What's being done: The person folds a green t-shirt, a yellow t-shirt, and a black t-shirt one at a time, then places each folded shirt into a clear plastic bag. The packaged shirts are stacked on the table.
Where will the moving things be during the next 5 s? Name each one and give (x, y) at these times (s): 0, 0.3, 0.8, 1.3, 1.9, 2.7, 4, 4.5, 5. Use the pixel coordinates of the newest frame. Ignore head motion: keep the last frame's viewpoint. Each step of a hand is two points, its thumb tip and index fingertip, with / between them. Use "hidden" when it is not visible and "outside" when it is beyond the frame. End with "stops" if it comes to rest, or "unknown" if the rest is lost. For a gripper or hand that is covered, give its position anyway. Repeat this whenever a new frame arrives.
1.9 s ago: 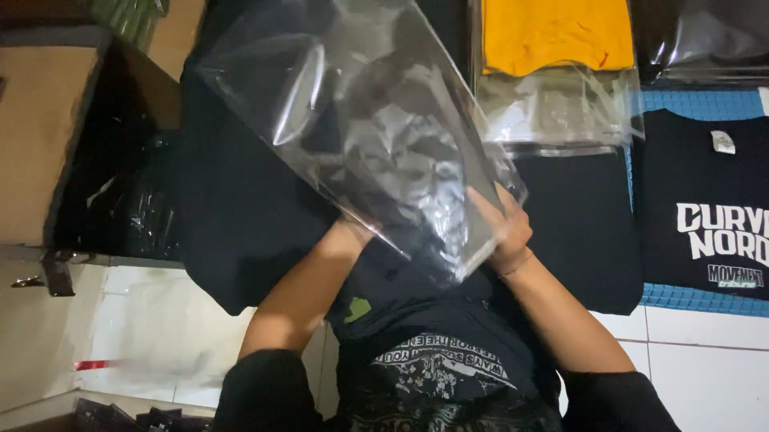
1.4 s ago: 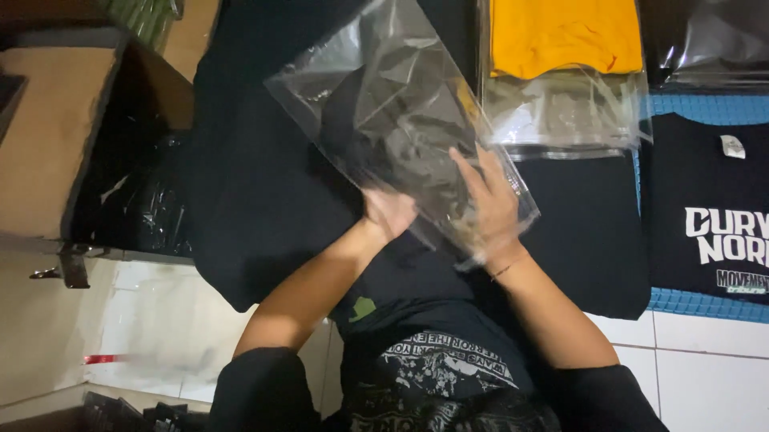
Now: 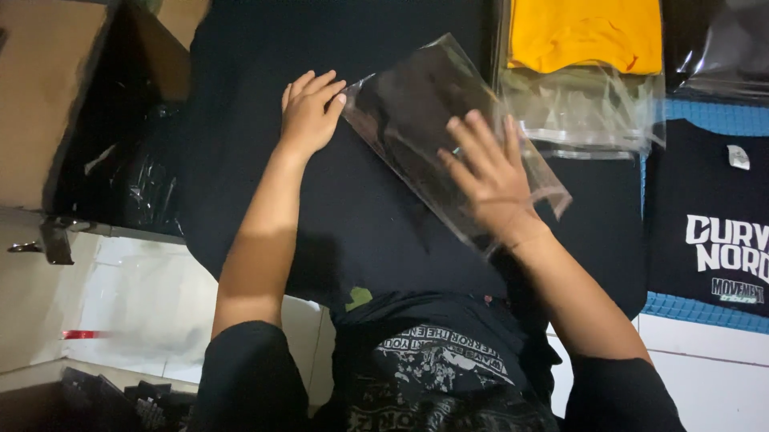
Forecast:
clear plastic bag: (454, 144) (457, 154) (456, 148) (451, 139) (442, 147) (449, 152) (443, 156) stops
left hand: (340, 95)/(344, 83) (339, 97)/(345, 83) (337, 97)/(346, 85) (334, 91)/(340, 70) (325, 92)/(335, 72) (324, 84)/(331, 85) (320, 95)/(330, 82) (333, 91)/(332, 82) (328, 92)/(329, 80)
right hand: (466, 163)/(444, 154) (450, 211)/(427, 194) (377, 126)/(384, 99) (374, 100)/(384, 106) (354, 126)/(345, 88) (406, 126)/(358, 82) (372, 133)/(385, 74) (381, 151)/(385, 92) (370, 132)/(391, 80)

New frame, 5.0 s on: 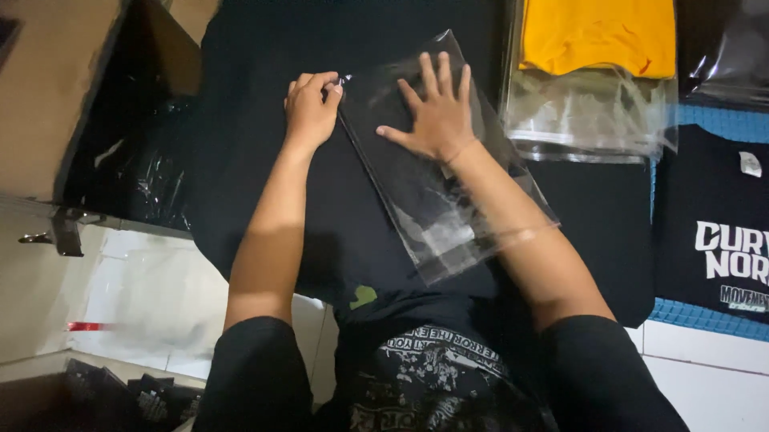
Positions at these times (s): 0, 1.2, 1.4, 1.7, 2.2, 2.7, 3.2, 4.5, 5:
clear plastic bag: (445, 154) (443, 151) (440, 151) (427, 154) (428, 149) (416, 126) (402, 126) (398, 121) (401, 114)
folded black t-shirt with blue-white label: (433, 134) (432, 130) (431, 130) (422, 134) (420, 132) (407, 111) (399, 110) (393, 108) (388, 97)
left hand: (337, 89)/(338, 77) (332, 90)/(333, 77) (333, 89)/(335, 76) (334, 85)/(332, 70) (338, 85)/(315, 61) (350, 98)/(324, 63) (345, 94)/(328, 68) (351, 107)/(328, 83) (342, 89)/(339, 62)
right hand: (378, 130)/(400, 78) (402, 180)/(418, 115) (413, 201)/(417, 138) (390, 204)/(410, 135) (399, 193)/(415, 123) (383, 165)/(396, 103) (374, 198)/(375, 141) (453, 118)/(475, 125) (472, 107)/(476, 109)

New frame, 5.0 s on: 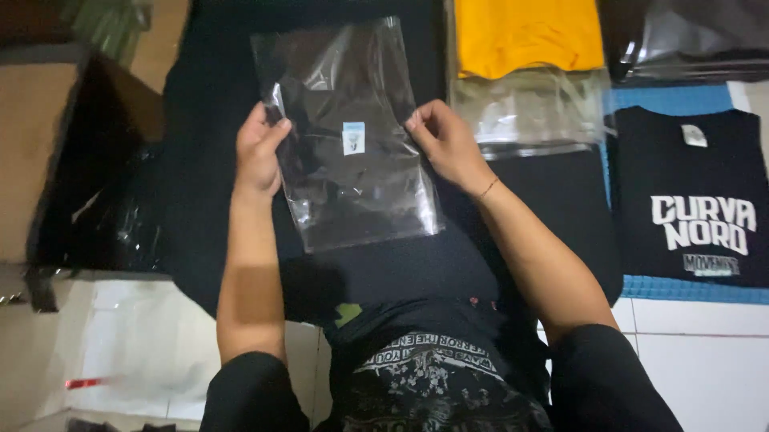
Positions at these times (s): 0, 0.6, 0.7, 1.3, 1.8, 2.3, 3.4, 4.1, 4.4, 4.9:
clear plastic bag: (348, 136) (528, 54) (524, 57) (516, 60) stops
folded black t-shirt with blue-white label: (344, 120) (528, 29) (523, 31) (513, 31) stops
clear plastic bag: hidden hidden hidden hidden (137, 380) (162, 351) (331, 47) (334, 71) (328, 71) (325, 69)
left hand: (291, 120)/(284, 96) (467, 11)/outside (462, 20)/(441, 2) (377, 144)/(376, 120) (177, 374)/(161, 389) (193, 370)/(184, 375) (225, 75)/(212, 79) (284, 114)/(281, 122) (350, 176)/(346, 145) (351, 149)/(346, 147)
right hand: (412, 121)/(417, 122) (600, 11)/(606, 23) (594, 22)/(599, 21) (397, 110)/(394, 88) (269, 240)/(254, 222) (274, 222)/(260, 205) (419, 19)/(351, 58) (381, 96)/(397, 49) (376, 106)/(413, 49) (603, 193)/(611, 180)

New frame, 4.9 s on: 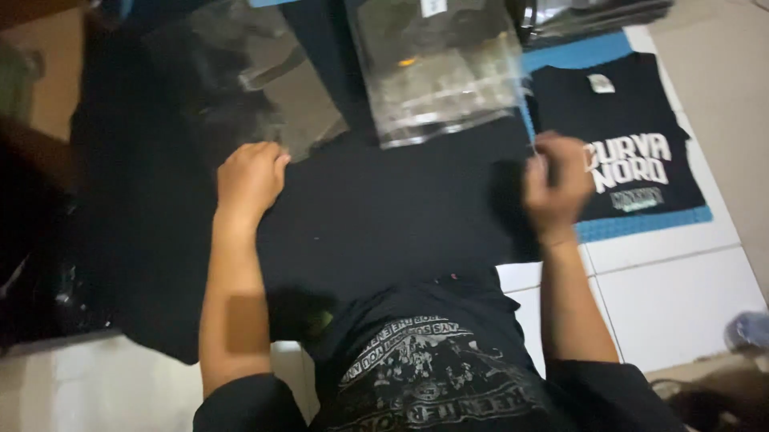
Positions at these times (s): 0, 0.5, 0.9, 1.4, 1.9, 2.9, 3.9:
black Curva Nord t-shirt: (616, 142) (616, 142) (616, 147) (610, 145) (608, 147) (343, 199) (315, 192)
left hand: (289, 161)/(284, 159) (292, 175)/(296, 159) (280, 166)/(291, 159) (381, 162)/(365, 160) (574, 149)/(545, 144) (310, 142)/(324, 117) (234, 184)/(216, 166)
right hand: (532, 157)/(536, 143) (652, 160)/(681, 166) (671, 158)/(675, 163) (675, 140)/(695, 147) (661, 144)/(681, 143) (354, 297)/(340, 261) (366, 219)/(375, 198)

